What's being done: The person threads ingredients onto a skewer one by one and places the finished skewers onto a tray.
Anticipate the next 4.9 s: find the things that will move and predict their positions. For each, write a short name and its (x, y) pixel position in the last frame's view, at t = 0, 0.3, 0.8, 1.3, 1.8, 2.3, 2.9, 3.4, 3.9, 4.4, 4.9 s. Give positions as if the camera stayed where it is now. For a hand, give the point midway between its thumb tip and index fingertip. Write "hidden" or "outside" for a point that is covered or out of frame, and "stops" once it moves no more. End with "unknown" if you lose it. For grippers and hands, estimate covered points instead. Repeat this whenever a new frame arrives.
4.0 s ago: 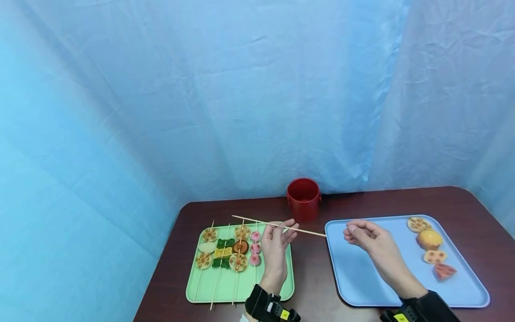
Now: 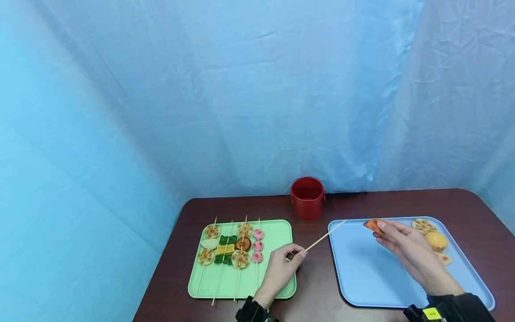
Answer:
bamboo skewer: (310, 248) (315, 249) (318, 250) (318, 251) (318, 251) (320, 249) (320, 244) (318, 240) (308, 239) stops
dark orange spotted food piece: (373, 225) (366, 223) (357, 222) (356, 222) (350, 224) (333, 232) (320, 243) (317, 247) (307, 244) (303, 246) (302, 248)
left hand: (307, 253) (311, 255) (314, 256) (314, 257) (315, 257) (319, 256) (319, 255) (314, 254) (305, 252) (301, 252) (300, 254)
right hand: (377, 221) (370, 218) (363, 217) (362, 217) (354, 219) (337, 227) (323, 240) (331, 237) (383, 232) (422, 247) (430, 257)

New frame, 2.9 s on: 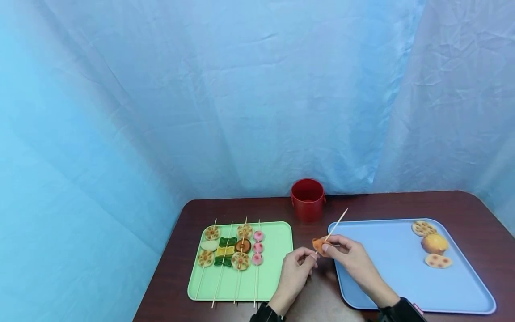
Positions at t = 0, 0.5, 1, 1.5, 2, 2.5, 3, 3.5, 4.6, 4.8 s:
bamboo skewer: (320, 246) (318, 242) (308, 241) (305, 242) (304, 242) (305, 243) (305, 243) (307, 244) (318, 255) (319, 255)
dark orange spotted food piece: (320, 245) (317, 248) (308, 246) (304, 248) (303, 250) (303, 250) (303, 250) (305, 253) (316, 261) (317, 262)
pale yellow spotted food piece: (438, 261) (438, 261) (438, 261) (440, 261) (441, 260) (439, 263) (432, 259) (412, 246) (369, 232) (368, 231)
left hand: (319, 257) (314, 256) (305, 253) (301, 254) (300, 256) (301, 257) (301, 257) (303, 259) (312, 267) (313, 268)
right hand: (323, 242) (332, 239) (383, 234) (423, 249) (430, 259) (432, 263) (433, 261) (410, 243) (369, 228) (368, 225)

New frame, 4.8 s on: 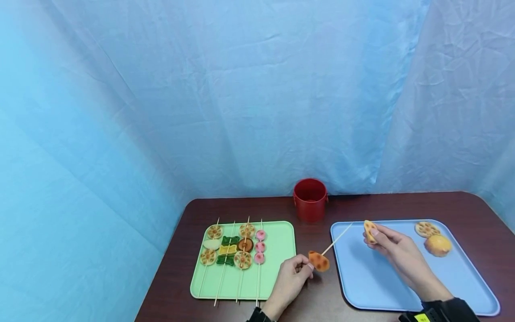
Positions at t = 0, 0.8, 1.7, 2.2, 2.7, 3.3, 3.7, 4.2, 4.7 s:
pale yellow spotted food piece: (370, 231) (362, 226) (360, 222) (358, 222) (359, 221) (358, 221) (344, 232) (333, 237) (328, 245)
right hand: (370, 225) (363, 218) (359, 217) (359, 217) (360, 216) (359, 218) (348, 228) (338, 234) (334, 241)

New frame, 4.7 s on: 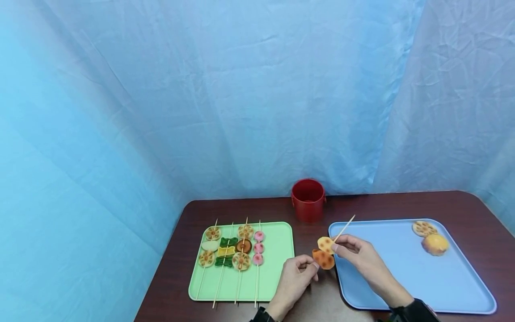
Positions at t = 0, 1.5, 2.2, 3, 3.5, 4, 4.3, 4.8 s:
bamboo skewer: (324, 252) (313, 247) (313, 247) (314, 248) (314, 248) (319, 252) (321, 256) (323, 257)
dark orange spotted food piece: (323, 259) (313, 253) (313, 253) (314, 254) (314, 254) (317, 259) (320, 261) (320, 263)
pale yellow spotted food piece: (326, 245) (317, 239) (317, 239) (318, 240) (318, 240) (322, 244) (325, 248) (327, 251)
round golden yellow food piece: (435, 244) (433, 243) (434, 245) (421, 236) (394, 231) (375, 225) (368, 221) (363, 219)
left hand: (320, 266) (309, 260) (310, 260) (310, 261) (311, 262) (313, 264) (315, 268) (316, 269)
right hand: (332, 241) (444, 235) (437, 250) (422, 233) (394, 228) (377, 219) (374, 214) (369, 211)

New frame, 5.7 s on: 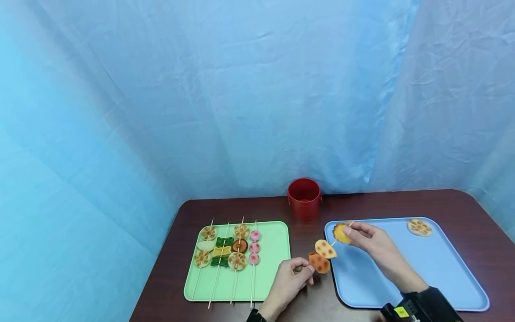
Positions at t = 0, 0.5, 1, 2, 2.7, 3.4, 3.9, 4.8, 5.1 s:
bamboo skewer: (322, 257) (321, 257) (321, 257) (311, 253) (311, 253) (310, 252) (311, 252) (312, 254) (314, 256)
dark orange spotted food piece: (319, 263) (319, 263) (317, 262) (309, 258) (309, 258) (309, 258) (309, 259) (310, 259) (312, 262)
pale yellow spotted food piece: (325, 250) (325, 249) (325, 250) (316, 246) (315, 246) (315, 245) (315, 245) (317, 247) (318, 248)
round golden yellow food piece: (343, 233) (336, 240) (335, 241) (328, 236) (326, 236) (326, 236) (326, 235) (328, 237) (331, 239)
lotus root slice: (419, 227) (419, 227) (419, 227) (417, 226) (416, 225) (416, 229) (410, 231) (368, 230) (362, 226)
left hand: (316, 269) (315, 268) (313, 268) (305, 265) (305, 264) (304, 264) (304, 264) stops
right hand: (345, 225) (337, 232) (337, 235) (418, 214) (422, 223) (422, 228) (413, 226) (368, 224) (363, 219)

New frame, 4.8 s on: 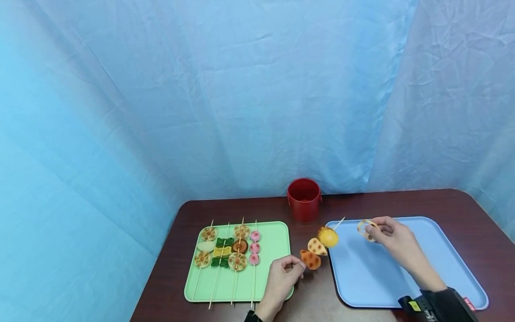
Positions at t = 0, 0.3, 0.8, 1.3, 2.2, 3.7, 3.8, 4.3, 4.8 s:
bamboo skewer: (312, 254) (315, 256) (317, 257) (317, 257) (317, 257) (317, 256) (317, 257) (315, 258) (293, 257)
dark orange spotted food piece: (311, 259) (312, 262) (314, 263) (314, 264) (314, 263) (312, 265) (312, 266) (309, 268) (289, 268)
pale yellow spotted food piece: (317, 247) (319, 249) (321, 251) (321, 251) (320, 250) (318, 253) (319, 255) (315, 256) (295, 255)
round golden yellow food piece: (328, 237) (331, 239) (334, 241) (333, 241) (333, 241) (330, 244) (329, 244) (326, 245) (300, 242)
lotus root slice: (368, 230) (362, 226) (360, 219) (358, 218) (356, 218) (342, 230) (341, 230) (336, 231) (306, 224)
left hand: (306, 265) (307, 267) (309, 269) (309, 269) (309, 269) (307, 270) (307, 271) (304, 274) (287, 275)
right hand: (368, 224) (363, 219) (362, 212) (360, 212) (358, 211) (342, 226) (341, 227) (336, 227) (342, 224)

